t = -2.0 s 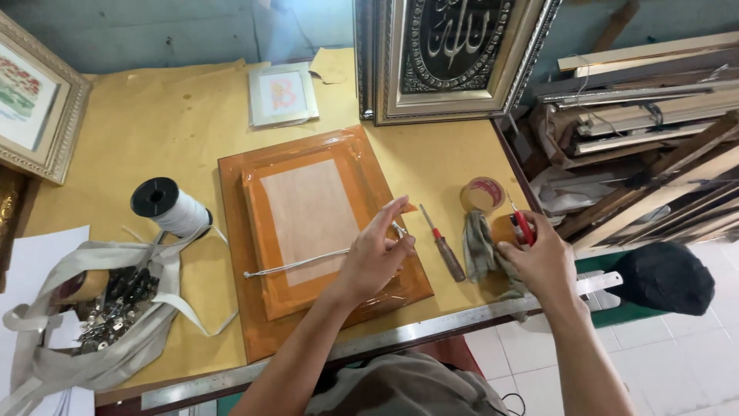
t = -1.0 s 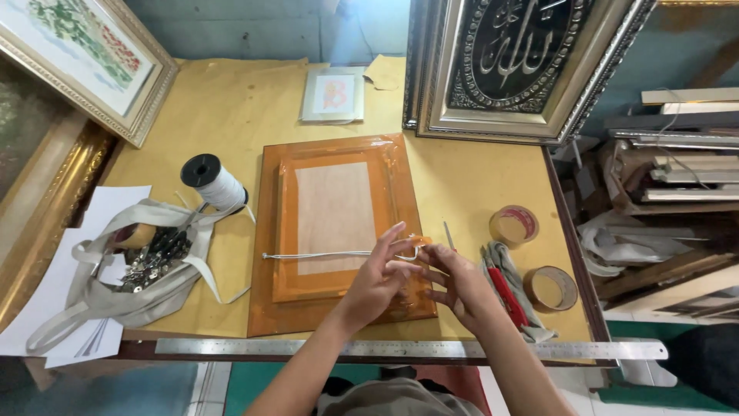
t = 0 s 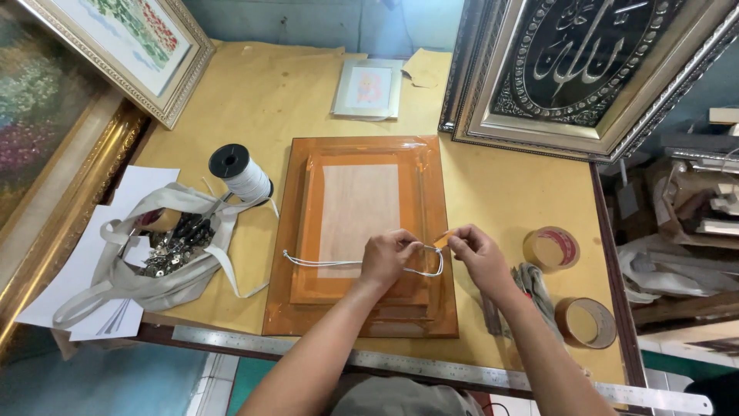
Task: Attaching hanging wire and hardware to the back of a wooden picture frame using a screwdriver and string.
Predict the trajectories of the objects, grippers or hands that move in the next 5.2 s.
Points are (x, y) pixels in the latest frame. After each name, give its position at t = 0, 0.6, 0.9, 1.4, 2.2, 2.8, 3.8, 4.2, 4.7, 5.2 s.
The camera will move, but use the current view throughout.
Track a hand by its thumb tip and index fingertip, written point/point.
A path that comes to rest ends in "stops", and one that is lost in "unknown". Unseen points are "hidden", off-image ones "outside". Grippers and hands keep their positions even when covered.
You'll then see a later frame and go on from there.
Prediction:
small piece of brown tape: (441, 243) (427, 234) (429, 235) (432, 236) (436, 236) (427, 241) hidden hidden hidden hidden
left hand: (420, 244)/(419, 242) (417, 230)/(415, 238) (418, 232)/(416, 239) (420, 238)/(420, 241) (429, 256)/(425, 257) (423, 241)/(415, 242) (416, 237)/(415, 248) stops
right hand: (450, 239)/(450, 238) (420, 247)/(428, 236) (421, 244)/(428, 229) (425, 249)/(420, 223) (435, 239)/(435, 214) (428, 245)/(425, 218) (430, 244)/(421, 238) (420, 262)/(425, 252) (423, 248)/(427, 243) (424, 236)/(421, 237)

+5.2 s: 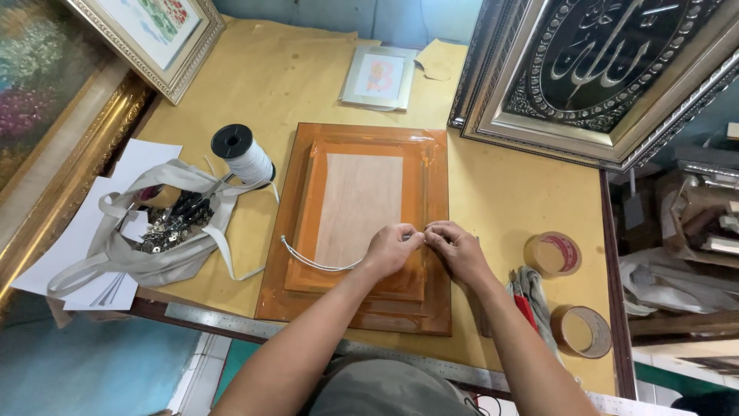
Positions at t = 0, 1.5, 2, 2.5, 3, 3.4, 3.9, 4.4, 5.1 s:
ornate calligraphy picture frame with orange back: (360, 224) (359, 223) (347, 215) (313, 111) (325, 96) (323, 89) (327, 86) (321, 82) (344, 114)
white hanging string: (349, 268) (370, 296) (370, 248) hidden hidden hidden hidden hidden hidden
left hand: (419, 236)/(417, 247) (372, 331)/(368, 298) (362, 298)/(359, 259) (341, 15)/(312, 16) outside outside outside outside (263, 4)/outside
right hand: (428, 234)/(424, 235) (437, 249)/(433, 238) (476, 210)/(448, 210) (500, 56)/(483, 76) (490, 35)/(482, 63) (482, 28)/(483, 53) (477, 26)/(480, 43) (478, 29)/(480, 46) (479, 89)/(489, 94)

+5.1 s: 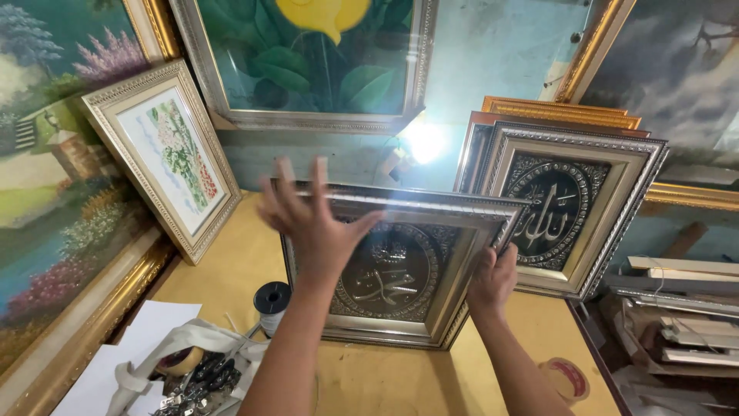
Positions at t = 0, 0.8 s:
left hand: (389, 212)/(316, 156) (312, 251)/(315, 244)
right hand: (493, 249)/(493, 250) (505, 274)/(515, 258)

